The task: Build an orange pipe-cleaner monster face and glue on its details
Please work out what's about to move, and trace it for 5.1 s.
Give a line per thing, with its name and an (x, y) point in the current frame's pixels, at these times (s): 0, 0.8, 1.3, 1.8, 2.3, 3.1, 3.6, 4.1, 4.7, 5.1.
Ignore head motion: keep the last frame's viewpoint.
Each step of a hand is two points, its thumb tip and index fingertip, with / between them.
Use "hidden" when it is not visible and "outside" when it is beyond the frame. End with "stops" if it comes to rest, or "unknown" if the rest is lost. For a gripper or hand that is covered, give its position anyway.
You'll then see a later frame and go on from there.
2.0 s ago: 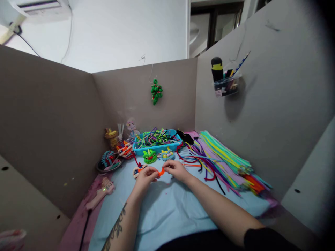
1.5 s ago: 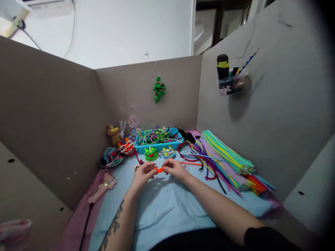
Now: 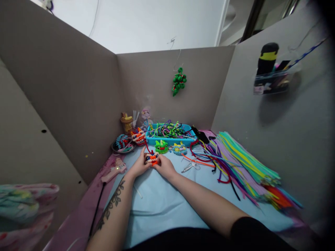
curved orange pipe-cleaner piece: (154, 165) (155, 163) (155, 162) (155, 162) (156, 162) (154, 164) (155, 157) (156, 159) (156, 162) (156, 163)
left hand: (153, 164)/(147, 146) (155, 168)/(146, 146) (156, 164)/(147, 145) (156, 166)/(147, 146) (157, 164)/(148, 146) (155, 167)/(147, 145) (155, 158)/(153, 153) (156, 158)/(157, 157) (158, 160)/(159, 161) (159, 161)/(159, 162)
right hand: (155, 165)/(159, 163) (161, 163)/(161, 162) (159, 163)/(159, 162) (161, 162)/(161, 161) (160, 162)/(160, 161) (158, 162)/(160, 163) (159, 156)/(161, 158) (159, 158)/(159, 160) stops

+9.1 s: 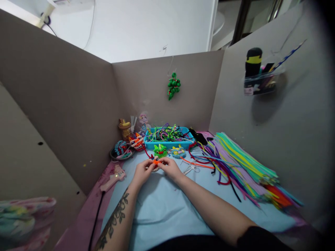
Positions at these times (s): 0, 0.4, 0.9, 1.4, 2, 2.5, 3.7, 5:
curved orange pipe-cleaner piece: (156, 163) (157, 166) (157, 163) (157, 164) (158, 171) (159, 179) (159, 177) (159, 175)
left hand: (156, 164)/(157, 163) (155, 164)/(156, 164) (158, 166)/(157, 163) (156, 165)/(156, 160) (157, 173)/(158, 169) (158, 180)/(158, 180) (158, 182)/(158, 178) (156, 173)/(157, 175)
right hand: (157, 164)/(156, 163) (158, 166)/(156, 164) (158, 163)/(159, 162) (158, 165)/(158, 163) (161, 172)/(159, 170) (162, 179)/(160, 178) (161, 181)/(159, 178) (161, 178)/(160, 175)

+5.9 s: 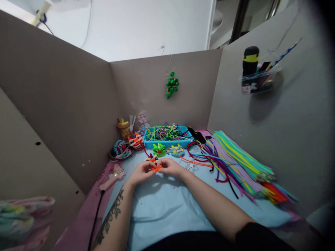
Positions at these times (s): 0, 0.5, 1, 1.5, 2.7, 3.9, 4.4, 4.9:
curved orange pipe-cleaner piece: (157, 169) (157, 168) (156, 168) (156, 170) (156, 170) (156, 169) (156, 171) (154, 177)
right hand: (158, 172)/(159, 169) (159, 171)/(157, 165) (160, 167)/(157, 166) (159, 168)/(158, 168) (158, 165)/(158, 167) (162, 165)/(159, 166) (161, 165)/(158, 167) (159, 172)/(156, 173)

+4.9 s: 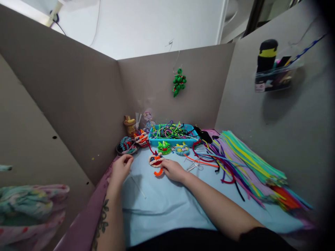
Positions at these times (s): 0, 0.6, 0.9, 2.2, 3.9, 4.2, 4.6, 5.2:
curved orange pipe-cleaner piece: (159, 174) (155, 179) (156, 179) (158, 181) stops
pink hot glue gun: (120, 172) (120, 172) (120, 172) (120, 172) (120, 172) (120, 172) (125, 166) (132, 158)
right hand: (163, 170)/(161, 170) (157, 180)/(156, 177) (158, 180)/(157, 179) (160, 179)/(159, 181) (163, 179)/(160, 180) (163, 179)/(161, 180) (164, 171)/(159, 171) (155, 177)/(151, 174)

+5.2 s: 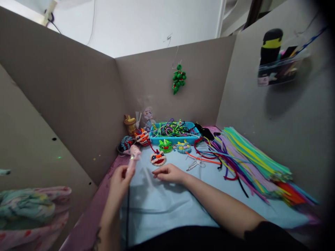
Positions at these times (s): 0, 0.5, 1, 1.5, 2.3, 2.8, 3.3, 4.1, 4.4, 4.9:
orange monster face on red headband: (158, 160) (158, 160) (158, 160) (158, 160) (158, 159) (154, 154) (153, 159) (156, 158) stops
pink hot glue gun: (133, 157) (181, 144) (173, 146) (179, 144) (180, 150) (176, 160) (173, 161) (172, 163) stops
left hand: (133, 169)/(132, 169) (150, 155)/(151, 156) (161, 150)/(159, 145) (127, 155)/(126, 156) (157, 148)/(156, 152) (148, 145)/(148, 149) (149, 146)/(149, 150) stops
right hand: (157, 176)/(153, 173) (174, 151)/(174, 150) (172, 157)/(169, 161) (177, 152)/(174, 154) (177, 157)/(174, 155) (173, 166)/(170, 162) (171, 168)/(167, 162) (169, 169)/(163, 161) stops

